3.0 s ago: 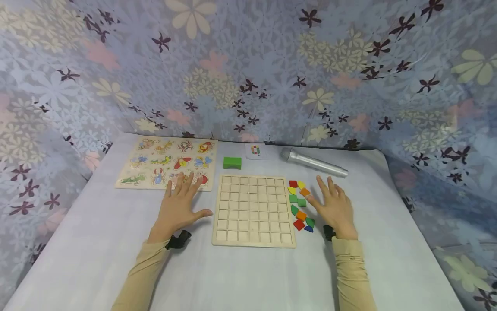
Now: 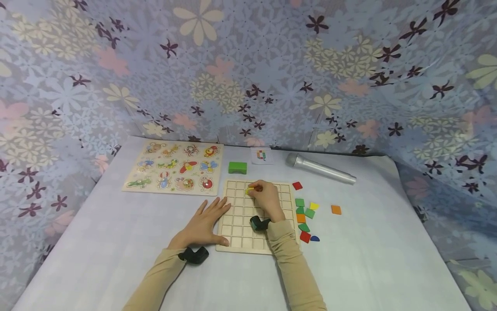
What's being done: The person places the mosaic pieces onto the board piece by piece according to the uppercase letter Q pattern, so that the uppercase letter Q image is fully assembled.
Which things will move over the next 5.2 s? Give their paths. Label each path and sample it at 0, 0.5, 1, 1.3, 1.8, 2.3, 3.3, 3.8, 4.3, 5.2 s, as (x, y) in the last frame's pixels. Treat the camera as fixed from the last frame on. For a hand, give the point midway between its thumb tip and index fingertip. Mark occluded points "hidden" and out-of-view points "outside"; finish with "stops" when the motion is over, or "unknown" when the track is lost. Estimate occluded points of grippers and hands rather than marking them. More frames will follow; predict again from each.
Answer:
yellow quarter-circle tile: (314, 206) (314, 206) (314, 206) (314, 206) (314, 206) (314, 206) (314, 206) (314, 206) (311, 204) (287, 193)
red square tile: (297, 186) (297, 186) (297, 186) (296, 188) (295, 187) (263, 190) (257, 193) stops
right hand: (255, 189) (257, 191) (307, 182) (303, 186) (300, 185) (271, 188) (260, 192) (323, 194) (316, 204) (293, 191)

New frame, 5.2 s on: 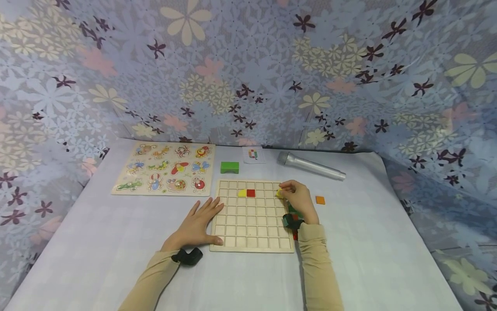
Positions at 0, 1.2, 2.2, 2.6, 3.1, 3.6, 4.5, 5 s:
yellow quarter-circle tile: (280, 192) (259, 192) stops
green square tile: (291, 199) (291, 199) (291, 199) (292, 194) (265, 195) (260, 202) stops
right hand: (286, 189) (264, 191) (297, 193) (298, 193) (274, 193) (267, 198) (308, 209) (299, 206)

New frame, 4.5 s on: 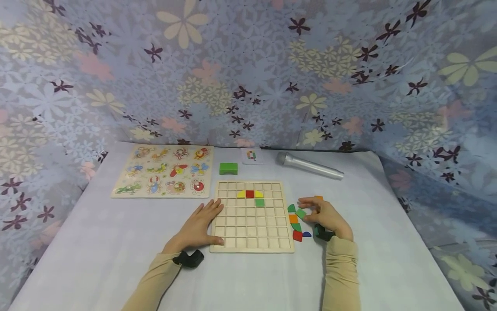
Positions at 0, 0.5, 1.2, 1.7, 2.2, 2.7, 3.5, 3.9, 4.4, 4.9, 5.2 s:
green square tile: (301, 213) (295, 206) (268, 207) (261, 211) stops
green quarter-circle tile: (291, 208) (291, 208) (291, 208) (291, 208) (291, 208) (291, 208) (294, 201) (293, 202) (268, 215) (261, 221) (261, 221)
right hand: (307, 208) (297, 206) (275, 201) (267, 206) (268, 203) (297, 197) (295, 199) (294, 200) (276, 211) (266, 217) (270, 211)

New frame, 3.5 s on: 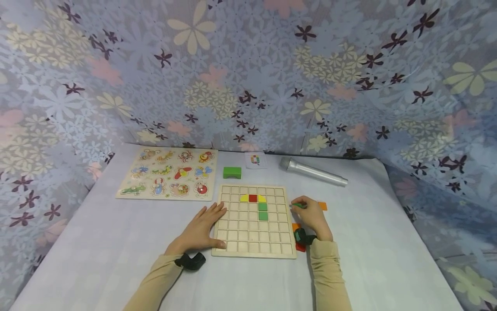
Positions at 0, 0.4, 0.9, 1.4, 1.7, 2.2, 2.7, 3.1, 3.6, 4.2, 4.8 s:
green quarter-circle tile: (297, 206) (296, 206) (270, 219) (263, 225) stops
green quarter-circle tile: (298, 235) (298, 235) (298, 235) (298, 235) (298, 235) (298, 235) (298, 235) (299, 235) (301, 231) (263, 218) (245, 224)
right hand: (298, 204) (297, 205) (278, 215) (269, 221) (272, 215) (316, 223) (308, 231) (301, 229) (302, 230) (270, 213) (250, 220)

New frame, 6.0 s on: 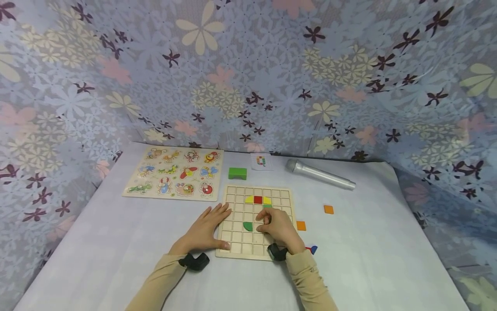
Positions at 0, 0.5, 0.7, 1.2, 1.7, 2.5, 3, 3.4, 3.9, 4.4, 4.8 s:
orange square tile: (328, 209) (328, 209) (330, 209) (332, 210) (327, 210) (260, 210) (247, 217) stops
orange square tile: (301, 225) (301, 225) (301, 225) (301, 225) (301, 225) (301, 225) (301, 225) (301, 225) (301, 225) (303, 223) (306, 214)
right hand: (263, 224) (289, 207) (317, 205) (341, 208) (335, 207) (270, 206) (255, 216) (283, 204) (309, 218) (306, 220) (310, 212)

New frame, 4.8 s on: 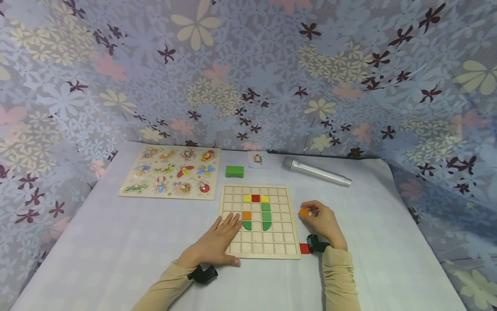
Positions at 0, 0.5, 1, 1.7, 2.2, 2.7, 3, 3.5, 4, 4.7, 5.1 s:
orange square tile: (304, 212) (273, 204) (248, 204) stops
red square tile: (304, 248) (304, 248) (304, 248) (304, 248) (304, 248) (303, 241) (298, 209) (264, 218) (255, 224) stops
blue semicircle tile: (311, 247) (311, 247) (311, 247) (311, 247) (311, 247) (311, 244) (307, 233) (300, 215) stops
right hand: (307, 209) (275, 202) (251, 202) (289, 197) (326, 237) (309, 235) (305, 207) (270, 215) (261, 223) (308, 212) (306, 212)

